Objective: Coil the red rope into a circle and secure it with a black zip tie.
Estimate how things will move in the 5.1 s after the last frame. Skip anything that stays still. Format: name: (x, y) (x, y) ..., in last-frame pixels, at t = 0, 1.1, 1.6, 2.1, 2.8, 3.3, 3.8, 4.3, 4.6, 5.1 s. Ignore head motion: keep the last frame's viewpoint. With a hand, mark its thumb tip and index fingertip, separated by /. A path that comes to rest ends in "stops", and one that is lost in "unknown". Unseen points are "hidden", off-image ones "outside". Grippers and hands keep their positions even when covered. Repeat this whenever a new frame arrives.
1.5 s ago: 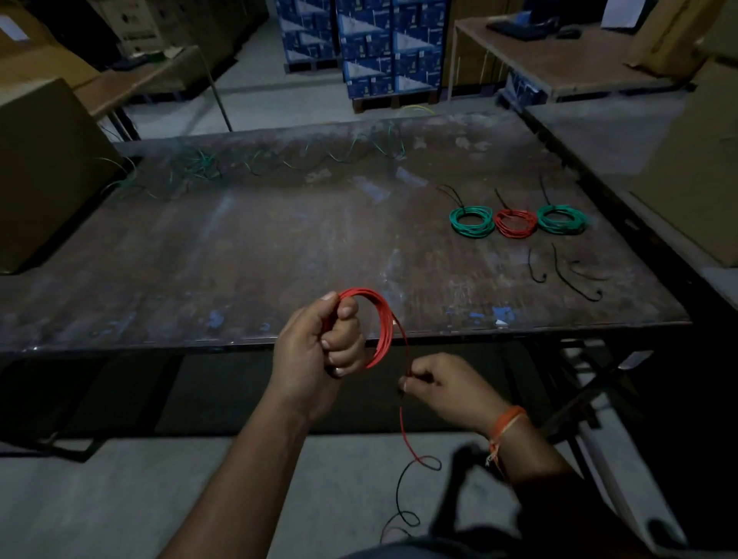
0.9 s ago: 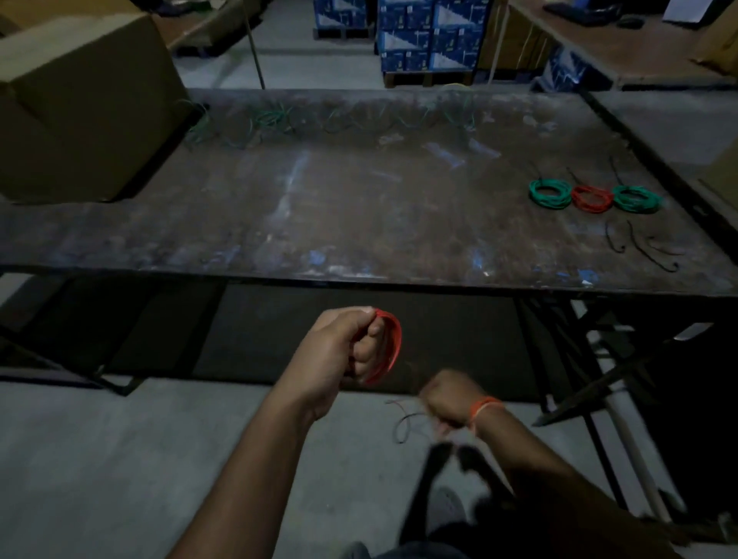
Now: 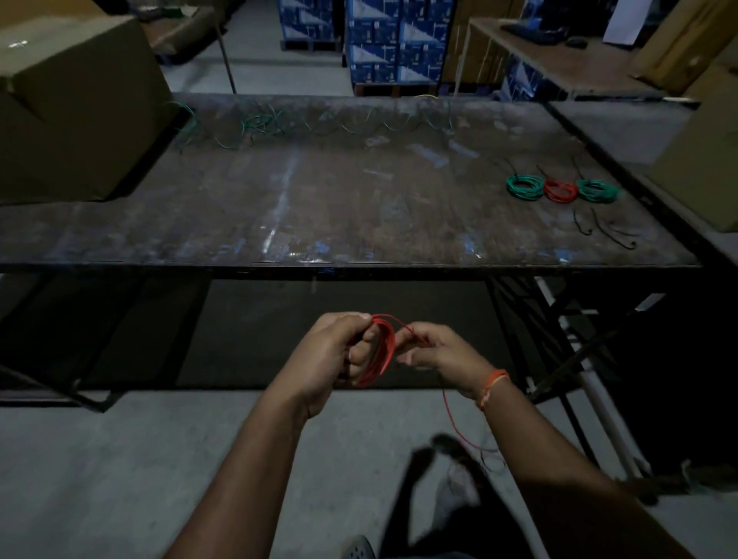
red rope: (377, 349) (437, 258) (438, 203) (477, 182) (461, 200) (457, 203) (458, 211) (460, 221) (462, 218) (450, 220)
left hand: (367, 317)/(368, 339) (414, 230)/(421, 243) (414, 186)/(428, 192) (460, 176)/(469, 199) (447, 175)/(449, 194) (440, 178)/(452, 191) (442, 185)/(454, 196) (436, 198)/(444, 208) (452, 190)/(458, 205) (433, 192)/(432, 203)
right hand: (404, 360)/(394, 351) (452, 263)/(443, 253) (502, 264)/(505, 261) (493, 194)/(489, 192) (458, 173)/(455, 168) (461, 176)/(452, 196) (463, 185)/(458, 201) (463, 183)/(478, 208) (459, 185)/(483, 204) (453, 202)/(450, 215)

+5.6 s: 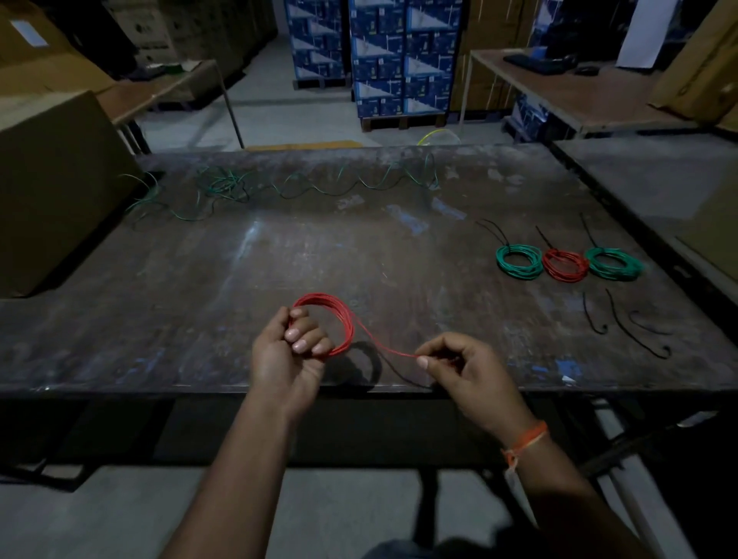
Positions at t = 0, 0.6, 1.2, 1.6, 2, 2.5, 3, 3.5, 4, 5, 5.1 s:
red rope: (325, 323) (351, 303) (379, 348) (372, 352) (323, 335) (327, 339) (299, 327) (294, 357) (271, 365) (246, 348) (244, 356)
left hand: (294, 306)/(296, 316) (346, 302)/(359, 325) (357, 315)/(365, 344) (350, 317)/(361, 341) (290, 312)/(291, 322) (293, 306)/(315, 322) (292, 313)/(313, 342) (270, 321)/(272, 345) (251, 334)/(246, 347) (244, 327)/(257, 367) (238, 328)/(256, 372)
right hand: (419, 359)/(418, 359) (362, 351)/(345, 332) (394, 300)/(393, 287) (392, 312)/(390, 334) (395, 385)/(391, 374) (367, 365)/(358, 359) (321, 334)/(303, 326) (304, 320)/(290, 331) (295, 341)/(293, 364) (235, 368)/(252, 373) (246, 351)/(258, 354)

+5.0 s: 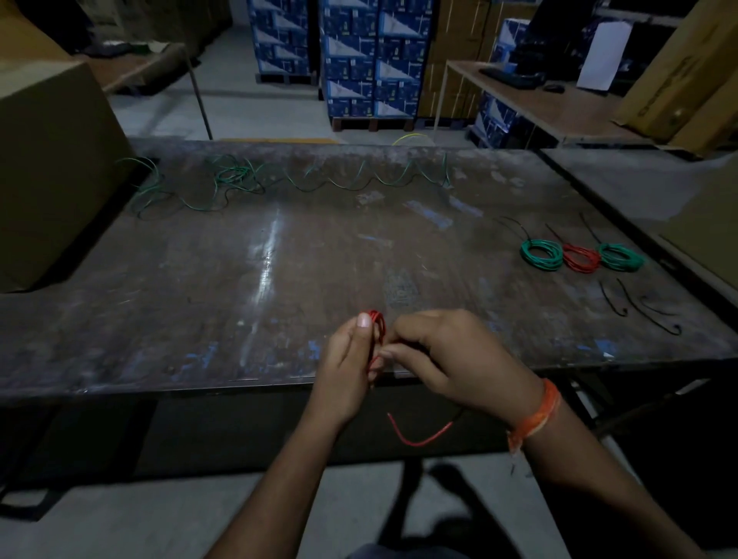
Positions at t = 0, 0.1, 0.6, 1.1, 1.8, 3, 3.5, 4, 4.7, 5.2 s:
red rope: (377, 330) (377, 337) (403, 346) (448, 341) (589, 363) (609, 325) (543, 334) (471, 286) (562, 293) (564, 300)
black zip tie: (609, 302) (609, 302) (609, 302) (609, 302) (609, 302) (609, 302) (609, 302) (609, 302) (603, 288) (608, 272)
left hand: (367, 310)/(377, 349) (368, 310)/(384, 353) (367, 311)/(379, 336) (403, 319)/(419, 330) (536, 332)/(570, 338) (569, 310)/(618, 313) (506, 311)/(528, 323) (448, 259)/(452, 268) (557, 266)/(551, 273) (560, 268)/(549, 277)
right hand: (384, 347)/(388, 352) (389, 330)/(391, 334) (460, 319)/(453, 315) (501, 387)/(497, 385) (616, 393)/(623, 396) (601, 355)/(623, 363) (581, 288)/(566, 306) (490, 266)/(477, 281) (607, 291)/(607, 300) (620, 268)/(612, 275)

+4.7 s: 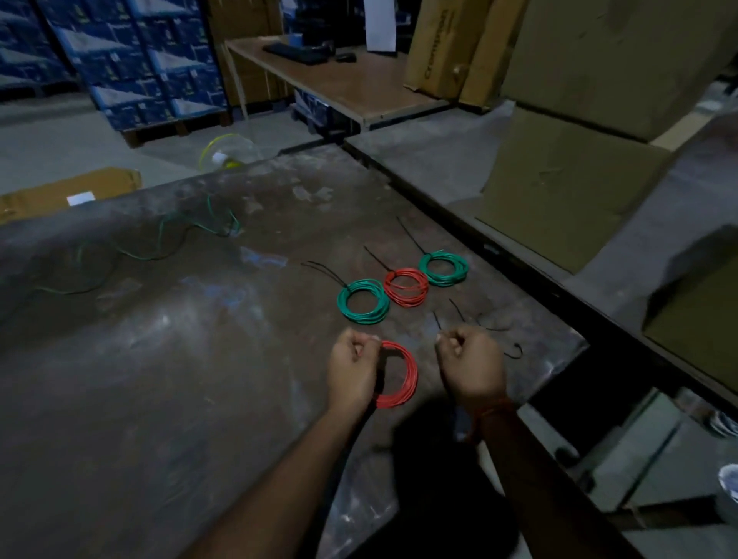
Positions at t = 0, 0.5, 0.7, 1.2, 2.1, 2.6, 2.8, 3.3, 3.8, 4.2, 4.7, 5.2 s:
red rope: (392, 373) (401, 369) (399, 367) (396, 369) (398, 374) (397, 375) (398, 375) (401, 380) (401, 385) stops
black zip tie: (438, 325) (437, 304) (423, 328) (402, 359) (390, 343) (387, 348) (384, 347) (403, 338) (390, 337) stops
left hand: (375, 338)/(372, 348) (383, 330)/(377, 342) (380, 329)/(376, 340) (383, 339)/(380, 344) (385, 340)/(393, 345) (383, 344)/(388, 343) (386, 342)/(388, 347) (391, 341)/(390, 362) stops
right hand: (441, 339)/(444, 350) (444, 307)/(440, 315) (427, 326)/(431, 320) (412, 364)/(410, 361) (419, 352)/(414, 348) (410, 361)/(403, 358) (407, 358)/(402, 352) (416, 325)/(410, 317) (405, 338)/(405, 342) (406, 340)/(405, 349) stops

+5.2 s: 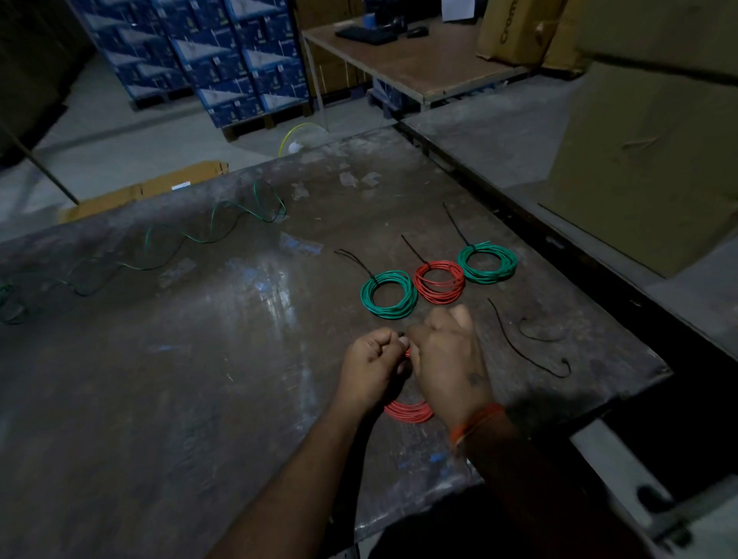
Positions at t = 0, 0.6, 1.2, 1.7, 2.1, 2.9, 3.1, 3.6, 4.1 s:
red rope: (407, 392) (412, 394) (416, 396) (421, 391) (422, 393) (416, 383) (400, 367) (326, 322) (332, 311)
black zip tie: (402, 337) (408, 337) (409, 337) (418, 343) (421, 344) (401, 321) (383, 322) (304, 283) (312, 280)
left hand: (409, 341)/(402, 363) (414, 338)/(417, 364) (411, 342)/(419, 360) (414, 342)/(416, 368) (416, 345)/(417, 369) (404, 328)/(410, 347) (379, 322)/(391, 346) (307, 292)/(312, 308) (315, 300)/(312, 287)
right hand: (418, 344)/(422, 349) (415, 340)/(414, 344) (413, 339)/(416, 351) (427, 310)/(430, 333) (416, 317)/(418, 328) (406, 282)/(404, 286) (401, 307)/(402, 311) (338, 325)/(340, 315) (339, 313)/(347, 316)

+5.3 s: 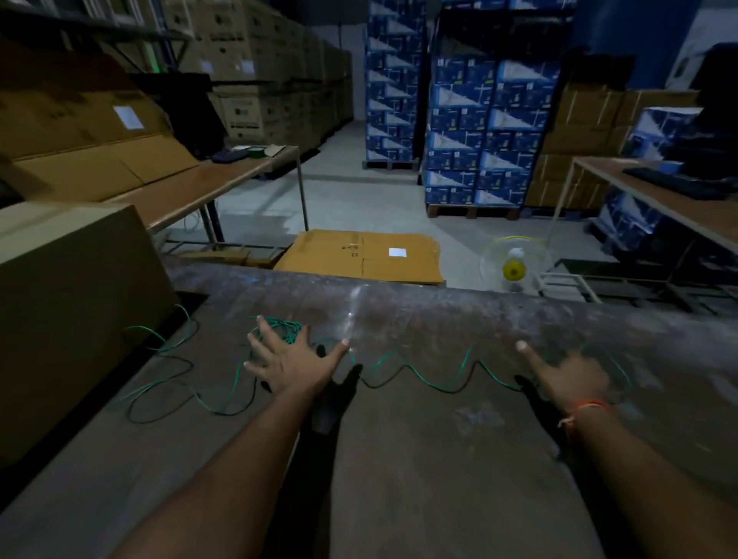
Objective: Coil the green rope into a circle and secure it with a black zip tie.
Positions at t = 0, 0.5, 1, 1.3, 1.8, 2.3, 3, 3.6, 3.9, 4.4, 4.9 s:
green rope: (280, 334) (317, 368) outside outside outside outside outside hidden hidden hidden hidden
left hand: (347, 340)/(307, 329) (365, 390)/(362, 398) outside outside outside unknown
right hand: (518, 339)/(555, 361) (445, 413)/(453, 434) outside outside outside outside unknown

